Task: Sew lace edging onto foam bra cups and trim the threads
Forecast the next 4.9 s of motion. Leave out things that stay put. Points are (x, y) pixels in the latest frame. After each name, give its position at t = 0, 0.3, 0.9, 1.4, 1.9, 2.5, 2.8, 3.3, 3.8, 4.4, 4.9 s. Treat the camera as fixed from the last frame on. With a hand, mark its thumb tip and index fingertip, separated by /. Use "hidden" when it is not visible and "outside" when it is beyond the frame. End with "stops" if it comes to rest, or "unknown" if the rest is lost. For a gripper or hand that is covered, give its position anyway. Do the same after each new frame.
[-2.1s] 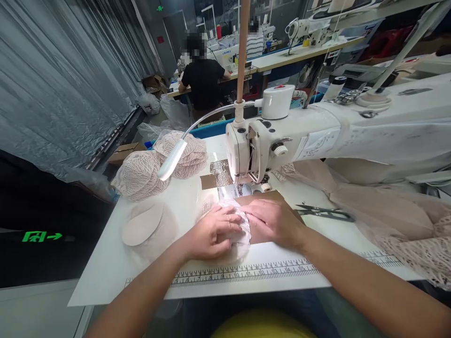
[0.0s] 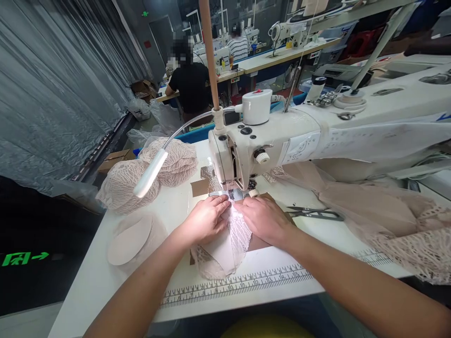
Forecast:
lace-covered foam bra cup: (221, 239) (219, 233) (207, 225) (204, 227) (204, 228) (208, 227) (208, 226) stops
bundle of beige lace pieces: hidden hidden hidden hidden hidden (308, 231) (308, 231) (308, 231) (339, 220) (345, 208) (354, 208)
left hand: (226, 220)/(233, 204) (219, 218)/(233, 202) (225, 226)/(224, 234) (223, 228)/(224, 236) (217, 227)/(218, 233) (225, 236)/(233, 235) (224, 240)/(236, 235) (223, 241)/(237, 236) (226, 239)/(239, 237) stops
right hand: (246, 210)/(238, 210) (245, 210)/(239, 213) (246, 211)/(238, 213) (246, 221)/(240, 227) (242, 230)/(234, 227) (250, 243)/(239, 241) (250, 244)/(239, 242) (251, 247)/(237, 244) (306, 222)/(283, 199) (297, 157)/(291, 156) unknown

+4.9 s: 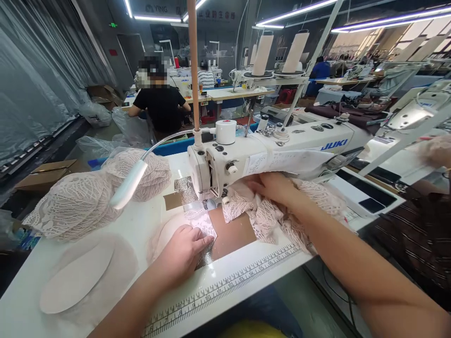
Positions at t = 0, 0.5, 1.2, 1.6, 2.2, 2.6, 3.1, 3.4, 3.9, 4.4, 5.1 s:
lace-covered foam bra cup: (182, 235) (182, 237) (182, 239) (181, 239) (182, 237) (184, 237) (183, 237) (183, 238) (186, 228) (179, 217) (174, 212)
bundle of beige lace pieces: (292, 207) (297, 206) (304, 206) (305, 212) stops
black thread snips: hidden (262, 213) (258, 211) (251, 213) (253, 210) stops
left hand: (205, 245)/(213, 244) (205, 246)/(212, 246) (205, 246)/(214, 243) (202, 247)/(213, 245) (203, 246)/(214, 241) (204, 235)/(210, 225) (201, 235)/(209, 223) (200, 235)/(210, 221) (194, 223)/(205, 209) (198, 226)/(208, 216) (194, 215)/(205, 207)

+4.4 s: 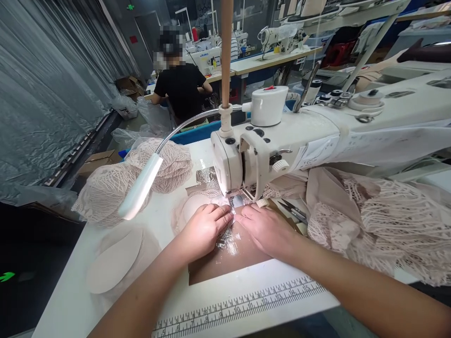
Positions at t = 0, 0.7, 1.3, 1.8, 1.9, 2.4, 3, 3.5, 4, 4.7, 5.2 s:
lace-covered foam bra cup: (202, 214) (197, 207) (211, 233) (212, 238) (213, 238) (213, 229) (211, 222) (208, 217) (207, 214) (205, 211) (203, 213)
left hand: (223, 226)/(235, 215) (219, 212)/(231, 203) (218, 220)/(218, 217) (228, 229)/(232, 216) (229, 230)/(233, 217) (228, 225)/(233, 210) (224, 222)/(234, 210) (227, 220)/(232, 207) (232, 233)/(236, 218) (232, 230)/(236, 213) (232, 229)/(232, 212)
right hand: (249, 224)/(239, 223) (246, 217)/(233, 214) (249, 211)/(240, 211) (247, 214)/(235, 213) (245, 217)/(235, 215) (246, 216)/(237, 215) (243, 217)/(236, 217) (243, 217)/(233, 214) (244, 215)/(234, 213) (245, 217)/(234, 211) (246, 218)/(234, 214)

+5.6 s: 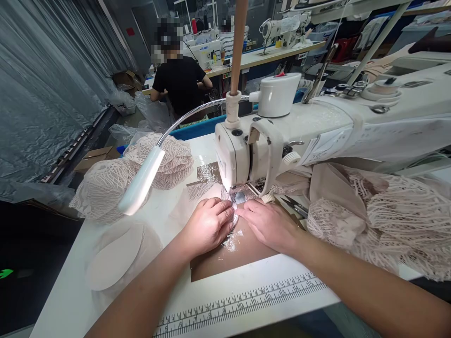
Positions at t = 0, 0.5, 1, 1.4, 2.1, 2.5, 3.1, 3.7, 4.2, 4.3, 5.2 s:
lace-covered foam bra cup: (204, 208) (204, 208) (195, 204) (184, 198) stops
lace-covered foam bra cup: (121, 258) (121, 258) (121, 258) (121, 258) (119, 292) (232, 280) (240, 263) (234, 253) (235, 250) (235, 250) (224, 245)
left hand: (234, 222)/(237, 212) (233, 227)/(239, 219) (221, 208)/(227, 200) (207, 200)/(212, 191) (111, 271)/(104, 276) (225, 257)/(224, 244) (232, 237)/(233, 231) (235, 230)/(235, 208) (237, 226)/(236, 205) (237, 226)/(237, 205) (234, 227)/(237, 218)
right hand: (247, 216)/(237, 214) (249, 219)/(239, 219) (246, 215)/(233, 211) (244, 217)/(232, 213) (244, 219)/(233, 214) (248, 218)/(242, 219) (244, 231)/(248, 236) (244, 219)/(237, 212) (244, 215)/(239, 210) (244, 215)/(240, 210) (249, 215)/(247, 222)

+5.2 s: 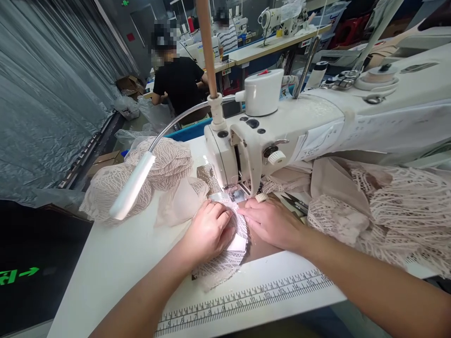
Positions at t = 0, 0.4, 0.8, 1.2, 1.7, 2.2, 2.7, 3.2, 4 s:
left hand: (232, 226)/(236, 218) (233, 218)/(232, 218) (229, 211)/(229, 217) (228, 212)/(228, 218) (227, 212)/(228, 219) (227, 215)/(229, 218) (230, 220)/(231, 219) (231, 218)/(232, 212) (229, 214)/(231, 220)
right hand: (247, 214)/(246, 221) (246, 213)/(246, 223) (246, 211)/(248, 221) (241, 210)/(241, 216) (238, 209)/(236, 213) (241, 214)/(242, 221) (241, 214)/(244, 221) (241, 212)/(248, 224) (242, 212)/(249, 225)

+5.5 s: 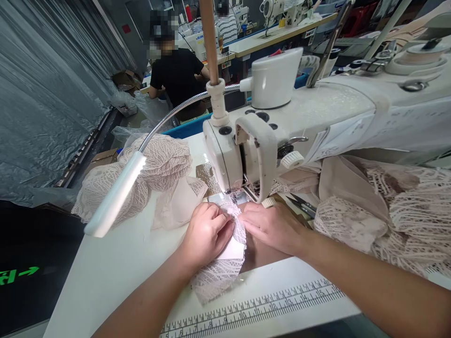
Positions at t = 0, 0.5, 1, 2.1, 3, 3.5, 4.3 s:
lace-covered foam bra cup: (222, 250) (223, 251) (224, 254) (250, 286) (251, 284) (251, 285) (247, 277)
left hand: (233, 224)/(233, 221) (233, 226)/(233, 220) (231, 231)/(230, 225) (227, 232)/(223, 237) (227, 231)/(224, 238) (226, 231)/(225, 235) (239, 309)/(244, 292)
right hand: (245, 217)/(253, 229) (246, 217)/(253, 229) (243, 221)/(246, 231) (244, 234)/(244, 234) (239, 233)/(245, 239) (238, 234)/(242, 240) (255, 234)/(254, 244)

